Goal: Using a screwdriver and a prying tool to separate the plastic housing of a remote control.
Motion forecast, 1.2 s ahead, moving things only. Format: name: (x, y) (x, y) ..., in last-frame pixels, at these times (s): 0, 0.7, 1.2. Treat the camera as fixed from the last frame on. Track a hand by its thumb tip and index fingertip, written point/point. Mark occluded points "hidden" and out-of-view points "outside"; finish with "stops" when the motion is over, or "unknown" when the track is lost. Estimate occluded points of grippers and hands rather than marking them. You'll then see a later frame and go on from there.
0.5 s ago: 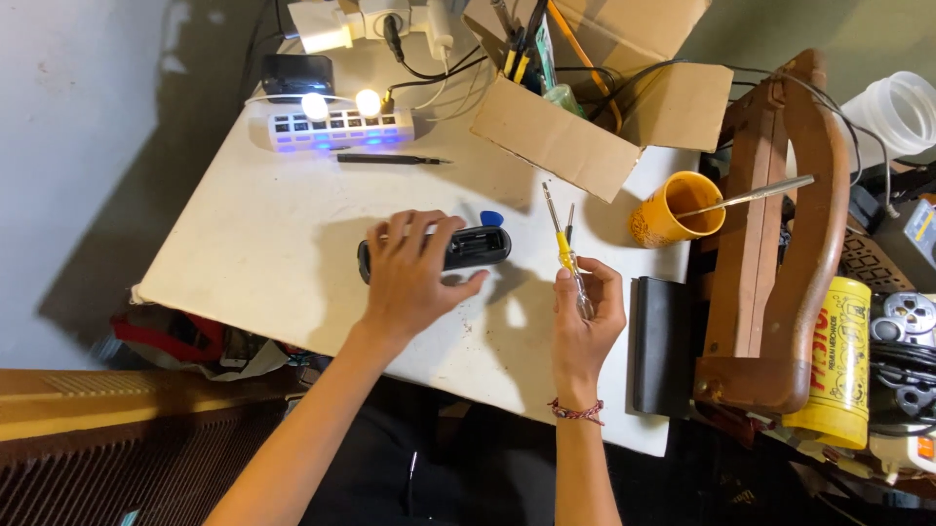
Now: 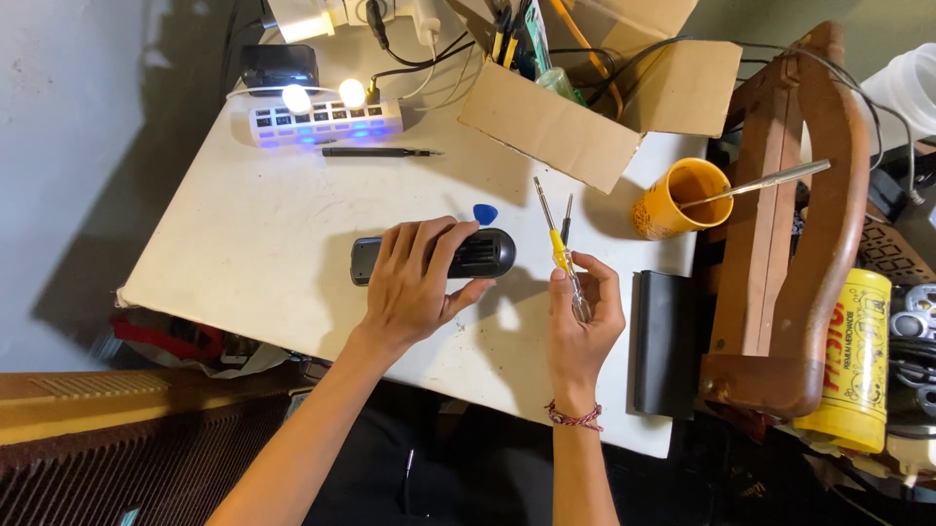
black remote control: (434, 256) (427, 263) (394, 229)
left hand: (493, 277)/(475, 226) (474, 300)/(454, 230) (414, 260)/(383, 197)

